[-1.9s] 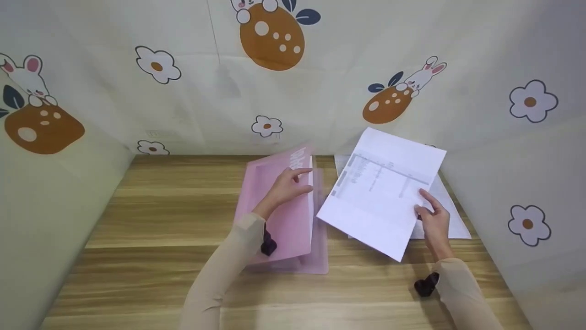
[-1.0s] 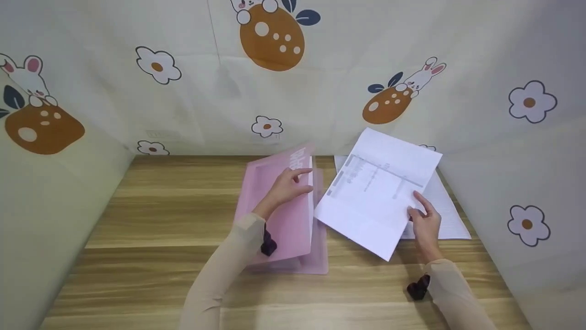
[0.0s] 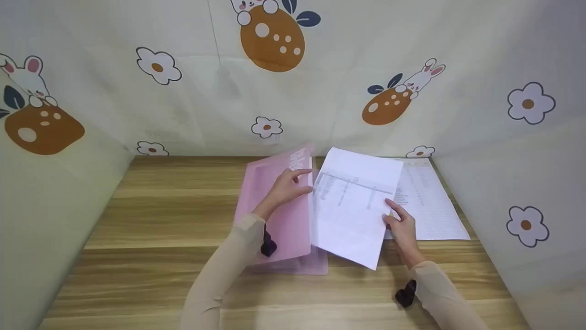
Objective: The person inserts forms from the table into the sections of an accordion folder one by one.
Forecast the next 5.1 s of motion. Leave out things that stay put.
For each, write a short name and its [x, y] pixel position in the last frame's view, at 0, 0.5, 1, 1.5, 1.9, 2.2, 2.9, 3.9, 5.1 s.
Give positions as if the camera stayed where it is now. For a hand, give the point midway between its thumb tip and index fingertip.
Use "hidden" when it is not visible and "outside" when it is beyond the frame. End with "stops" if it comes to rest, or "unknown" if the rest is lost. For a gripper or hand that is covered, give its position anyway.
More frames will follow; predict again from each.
white form with gray table: [355, 205] [341, 212] [334, 209] [330, 210] [328, 211] [324, 211] [323, 212] [319, 210] [316, 209]
right hand: [382, 210] [370, 211] [357, 205] [346, 205] [337, 203] [332, 202] [330, 217] [319, 224] [312, 220]

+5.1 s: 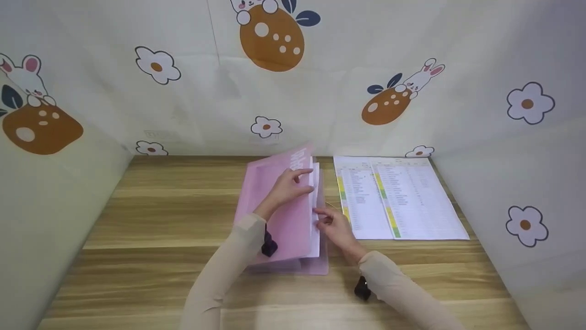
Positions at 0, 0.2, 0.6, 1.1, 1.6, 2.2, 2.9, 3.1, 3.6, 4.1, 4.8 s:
right hand: [312, 220] [311, 220] [311, 221] [311, 222] [326, 212] [369, 198] [418, 200] [432, 200] [446, 211] [448, 218] [447, 222]

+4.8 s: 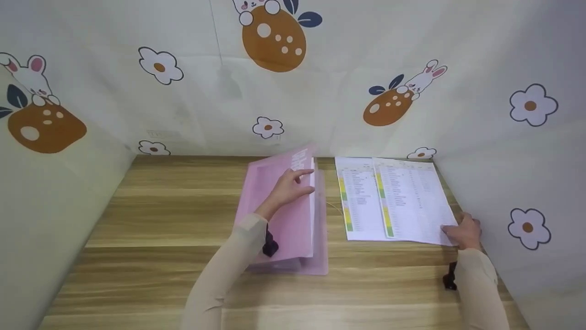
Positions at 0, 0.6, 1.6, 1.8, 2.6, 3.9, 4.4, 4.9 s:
form with yellow-green stripe: [415, 200] [415, 200] [415, 194] [416, 188] [385, 184] [365, 191] [369, 191] [365, 194]
right hand: [449, 224] [448, 224] [450, 212] [452, 208] [420, 206] [393, 220] [397, 222] [392, 224]

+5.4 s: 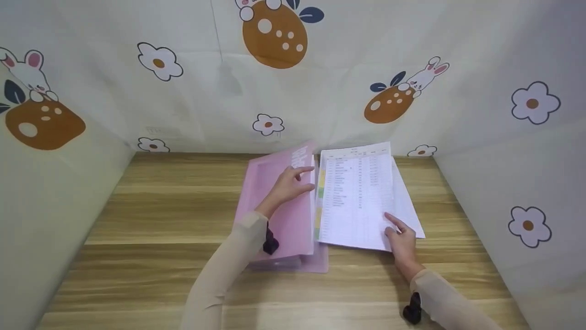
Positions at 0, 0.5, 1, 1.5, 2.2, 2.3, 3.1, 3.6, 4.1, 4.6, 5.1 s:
form with yellow-green stripe: [356, 195] [356, 200] [357, 203] [360, 201] [359, 196] [359, 195] [343, 202] [343, 206] [344, 204] [338, 205] [333, 202]
right hand: [384, 225] [386, 228] [384, 230] [380, 232] [380, 230] [379, 230] [366, 230] [371, 234] [374, 233] [368, 230] [356, 227]

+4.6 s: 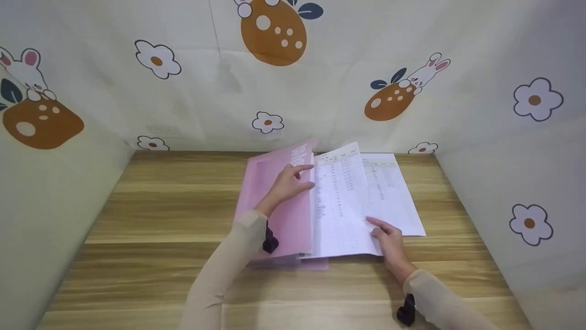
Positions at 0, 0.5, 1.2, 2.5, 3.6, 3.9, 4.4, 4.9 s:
form with yellow-green stripe: [338, 204] [333, 200] [328, 202] [321, 201] [318, 203] stops
right hand: [368, 228] [356, 225] [339, 228] [325, 225] [314, 226] stops

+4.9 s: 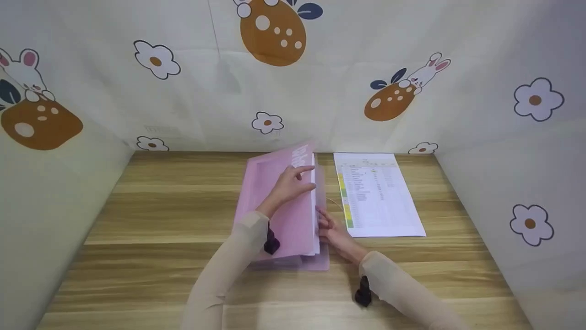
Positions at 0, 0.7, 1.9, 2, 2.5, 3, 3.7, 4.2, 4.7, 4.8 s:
right hand: [313, 223] [316, 221] [397, 197] [401, 197] [408, 200] [405, 205] [403, 205] [399, 208] [407, 209] [408, 209]

